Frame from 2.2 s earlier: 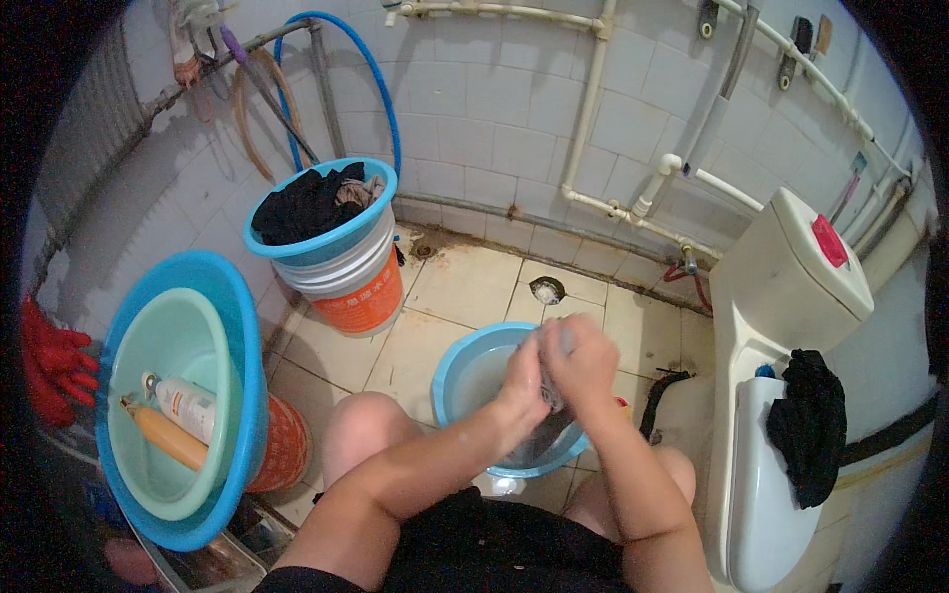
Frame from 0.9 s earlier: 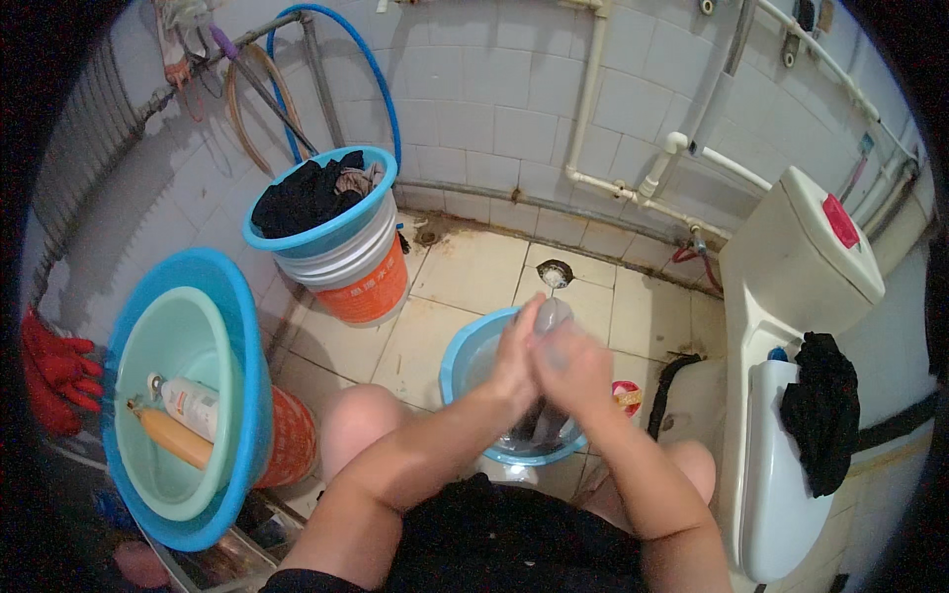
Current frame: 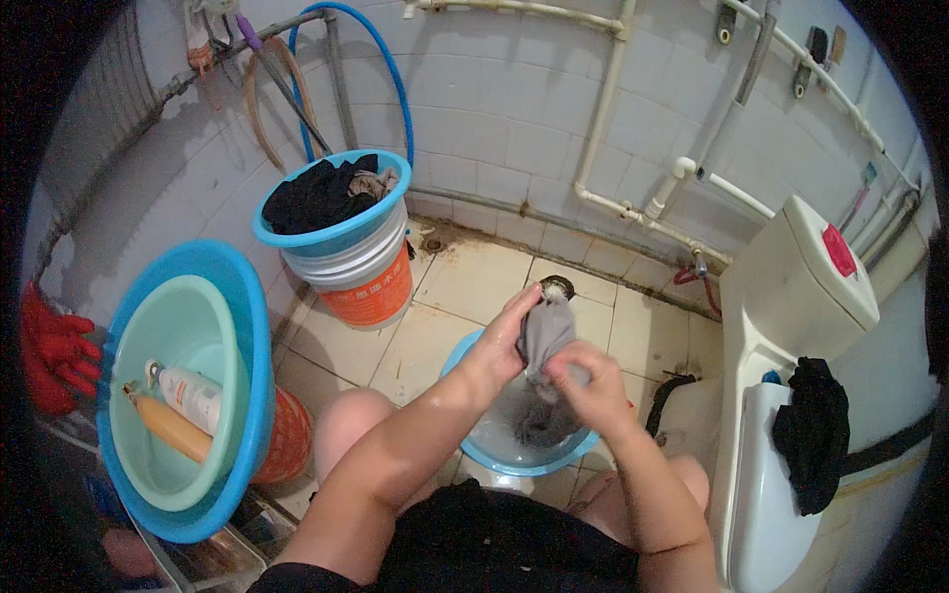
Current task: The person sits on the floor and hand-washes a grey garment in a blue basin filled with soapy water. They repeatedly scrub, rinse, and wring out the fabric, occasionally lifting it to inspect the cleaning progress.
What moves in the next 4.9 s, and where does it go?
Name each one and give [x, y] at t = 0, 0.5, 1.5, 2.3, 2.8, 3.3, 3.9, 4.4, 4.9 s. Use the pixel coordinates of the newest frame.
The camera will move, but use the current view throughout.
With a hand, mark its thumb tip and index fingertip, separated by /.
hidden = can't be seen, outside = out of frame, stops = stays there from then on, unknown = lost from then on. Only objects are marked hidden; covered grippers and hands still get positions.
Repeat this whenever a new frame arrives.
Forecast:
grey garment: [547, 356] [569, 391] [515, 337] [567, 346] [546, 339] [557, 383] [531, 362] [548, 341] [574, 364]
left hand: [534, 288]/[550, 293] [580, 338]/[585, 344] [493, 283]/[527, 248] [538, 286]/[567, 290] [493, 262]/[522, 268] [549, 313]/[563, 316] [512, 272]/[535, 276] [491, 277]/[504, 287] [559, 309]/[565, 318]
right hand: [549, 368]/[551, 365] [587, 313]/[585, 333] [529, 407]/[529, 374] [573, 337]/[595, 306] [600, 337]/[616, 284] [565, 317]/[573, 321] [556, 340]/[539, 335] [591, 351]/[592, 316] [541, 351]/[599, 313]

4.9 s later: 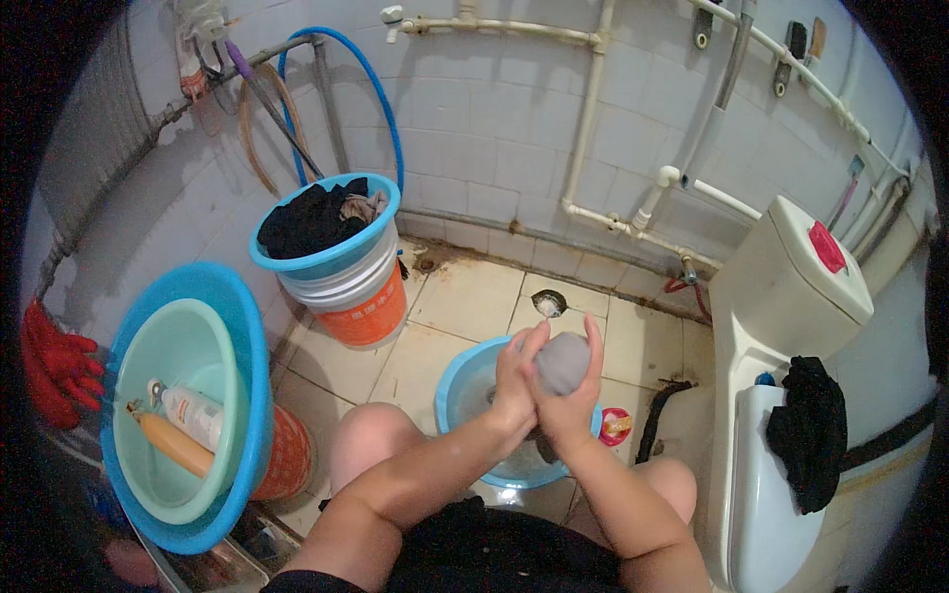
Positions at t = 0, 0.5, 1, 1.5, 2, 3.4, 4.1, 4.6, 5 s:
grey garment: [559, 377] [564, 391] [557, 389] [556, 408] [526, 366] [559, 373] [568, 395] [525, 380] [549, 374]
left hand: [542, 323]/[549, 332] [539, 324]/[543, 344] [561, 382]/[545, 320] [548, 379]/[560, 361] [504, 317]/[532, 314] [552, 336]/[556, 337] [558, 416]/[596, 372] [514, 316]/[522, 328] [519, 329]/[518, 326]
right hand: [525, 365]/[582, 325] [524, 381]/[548, 374] [584, 327]/[584, 323] [591, 328]/[581, 321] [525, 417]/[537, 373] [553, 350]/[563, 342] [587, 337]/[563, 347] [533, 384]/[541, 357] [619, 328]/[600, 329]

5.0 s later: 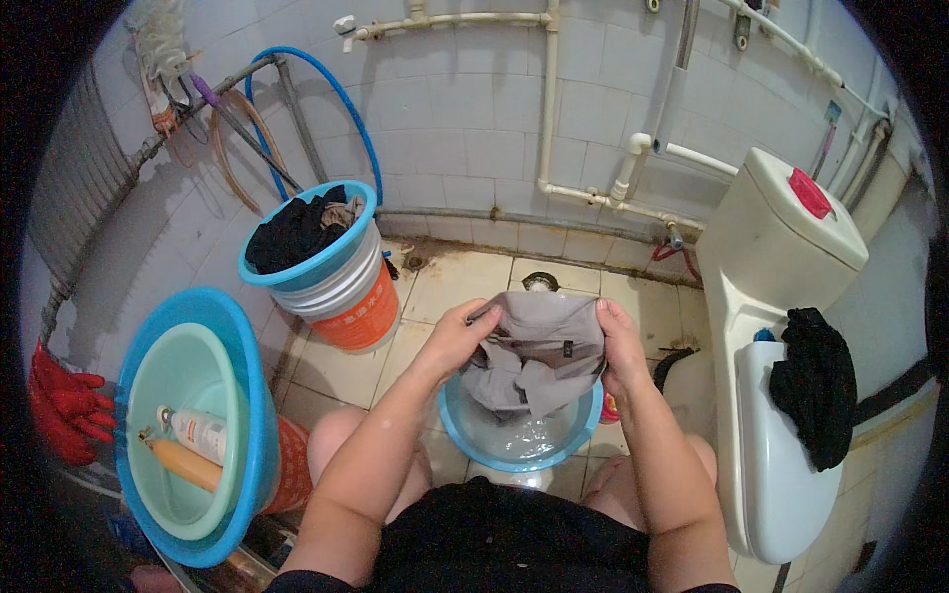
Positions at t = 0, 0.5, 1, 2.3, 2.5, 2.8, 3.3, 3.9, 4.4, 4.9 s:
grey garment: [537, 353] [523, 361] [499, 360] [493, 351] [502, 340] [536, 349] [519, 366] [506, 377] [501, 386] [546, 359]
left hand: [501, 311]/[502, 309] [462, 285]/[484, 287] [439, 279]/[466, 279] [394, 267]/[416, 265] [423, 275]/[435, 272] [468, 294]/[490, 294] [548, 325]/[560, 306] [548, 317]/[565, 307] [532, 309]/[544, 293] [530, 324]/[549, 316]
right hand: [602, 300]/[583, 303] [573, 315]/[560, 325] [548, 366]/[546, 356] [563, 366]/[568, 363] [588, 320]/[576, 315] [607, 302]/[599, 295] [565, 284]/[556, 271] [562, 290]/[557, 268] [557, 313]/[539, 306] [568, 305]/[543, 310]

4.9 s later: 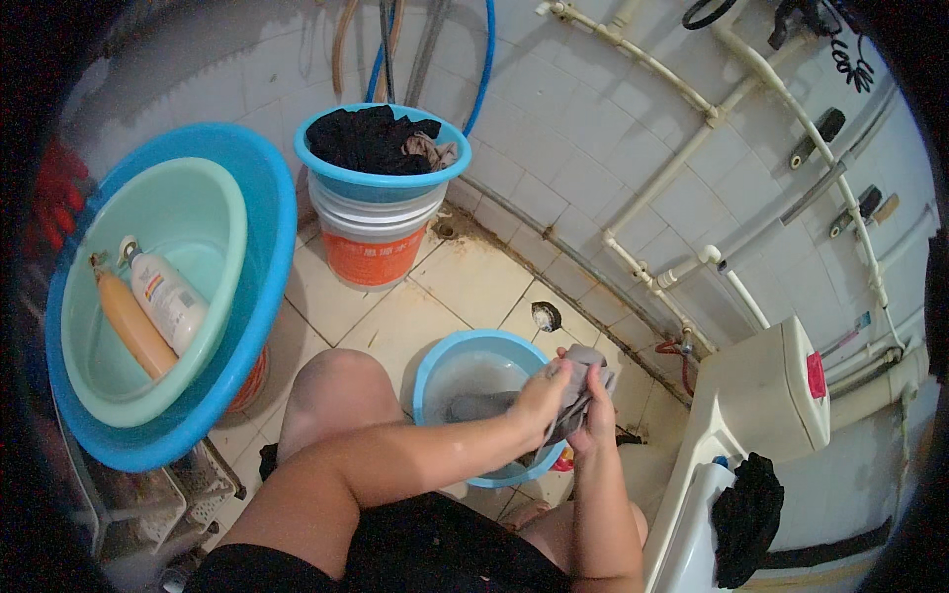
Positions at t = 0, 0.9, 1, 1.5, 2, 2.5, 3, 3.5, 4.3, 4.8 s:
grey garment: [560, 397] [527, 401] [539, 412] [568, 410] [577, 361] [569, 377] [559, 359] [557, 370] [557, 364] [565, 385]
left hand: [568, 361]/[583, 361] [595, 375]/[605, 365] [569, 336]/[580, 350] [581, 376]/[592, 379] [556, 357]/[576, 343] [578, 345]/[582, 354] [551, 337]/[560, 350] [542, 354]/[547, 367] [555, 344]/[562, 353] [575, 327]/[591, 351]
right hand: [605, 361]/[577, 353] [583, 366]/[586, 347] [569, 375]/[570, 351] [602, 353]/[622, 334] [578, 356]/[585, 327] [605, 331]/[611, 316] [558, 350]/[568, 326] [568, 363]/[573, 339] [562, 362]/[568, 333] [618, 367]/[594, 351]

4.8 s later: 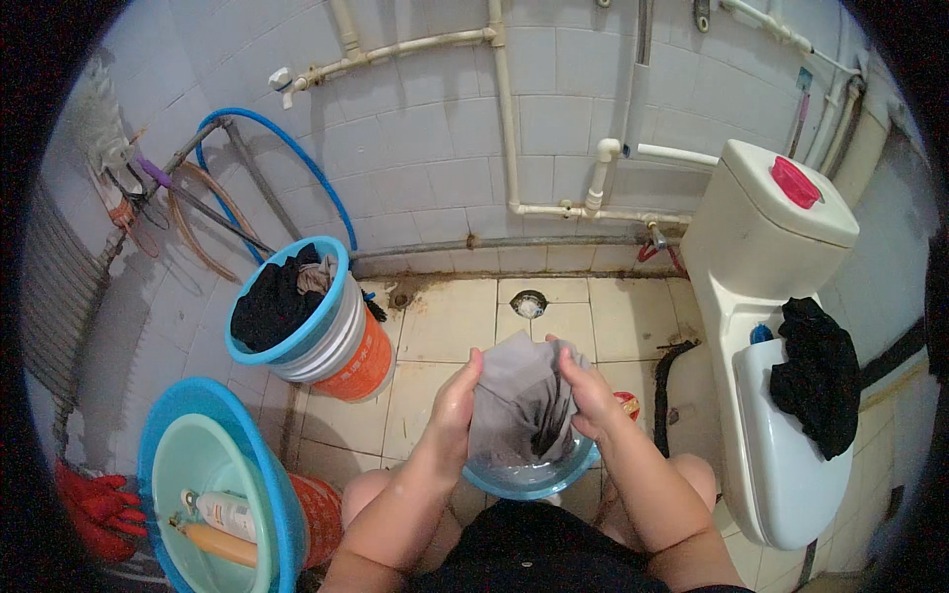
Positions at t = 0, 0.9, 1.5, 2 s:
grey garment: [523, 397] [563, 386] [527, 413] [554, 418]
left hand: [485, 354]/[522, 356] [482, 360]/[515, 340] [525, 364]/[537, 348] [539, 381]/[553, 363]
right hand: [566, 344]/[544, 339] [643, 333]/[642, 322] [528, 387]/[527, 356] [547, 351]/[548, 321]

